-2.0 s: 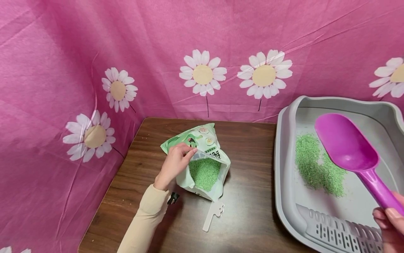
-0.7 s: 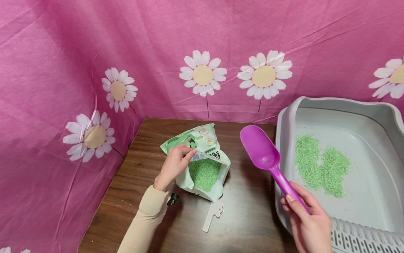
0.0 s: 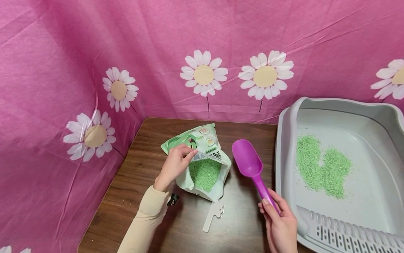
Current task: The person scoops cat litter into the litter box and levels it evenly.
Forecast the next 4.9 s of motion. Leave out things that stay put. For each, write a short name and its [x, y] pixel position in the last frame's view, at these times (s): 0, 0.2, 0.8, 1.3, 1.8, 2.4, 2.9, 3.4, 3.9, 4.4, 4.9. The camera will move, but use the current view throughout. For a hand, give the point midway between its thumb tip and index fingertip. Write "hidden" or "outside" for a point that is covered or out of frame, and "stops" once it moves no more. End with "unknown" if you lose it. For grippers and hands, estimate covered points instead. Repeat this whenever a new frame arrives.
purple plastic scoop: [254, 174] [252, 175] [249, 178] [250, 180] [248, 180] [247, 180] [249, 180] [246, 179] [243, 179] [247, 179] [248, 179]
right hand: [271, 197] [268, 198] [263, 199] [262, 200] [259, 201] [248, 207] [248, 208] [250, 205] [249, 207] [250, 207] [251, 204]

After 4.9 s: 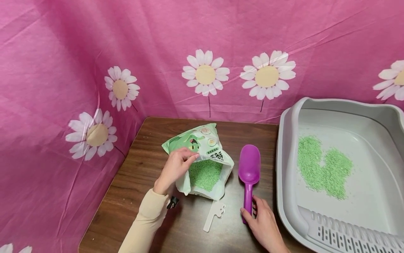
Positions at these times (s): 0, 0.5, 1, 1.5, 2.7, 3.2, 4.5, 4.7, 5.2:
left hand: [202, 157] [202, 160] [202, 169] [206, 182] [186, 198] [178, 193] [178, 191] stops
right hand: [252, 204] [251, 197] [245, 178] [242, 168] [242, 170] [244, 167] [244, 163] stops

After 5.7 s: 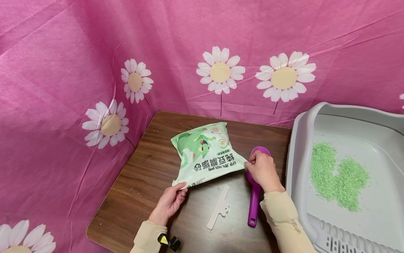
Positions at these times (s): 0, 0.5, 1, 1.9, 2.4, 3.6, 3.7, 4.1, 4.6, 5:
white bag clip: [219, 207] [219, 207] [219, 207] [219, 207] [221, 206] [212, 201] [212, 199] [211, 195] [210, 191] [210, 190]
right hand: [255, 163] [246, 171] [230, 198] [228, 209] [227, 206] [219, 205] [219, 204] [218, 200] [217, 196] [217, 193]

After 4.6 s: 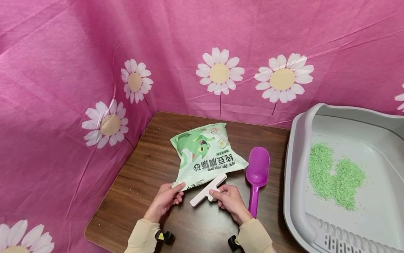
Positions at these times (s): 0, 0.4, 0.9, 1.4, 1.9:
white bag clip: [210, 190] [210, 189] [210, 184] [210, 181] [210, 180]
right hand: [216, 196] [217, 193] [217, 186] [217, 182] [217, 182]

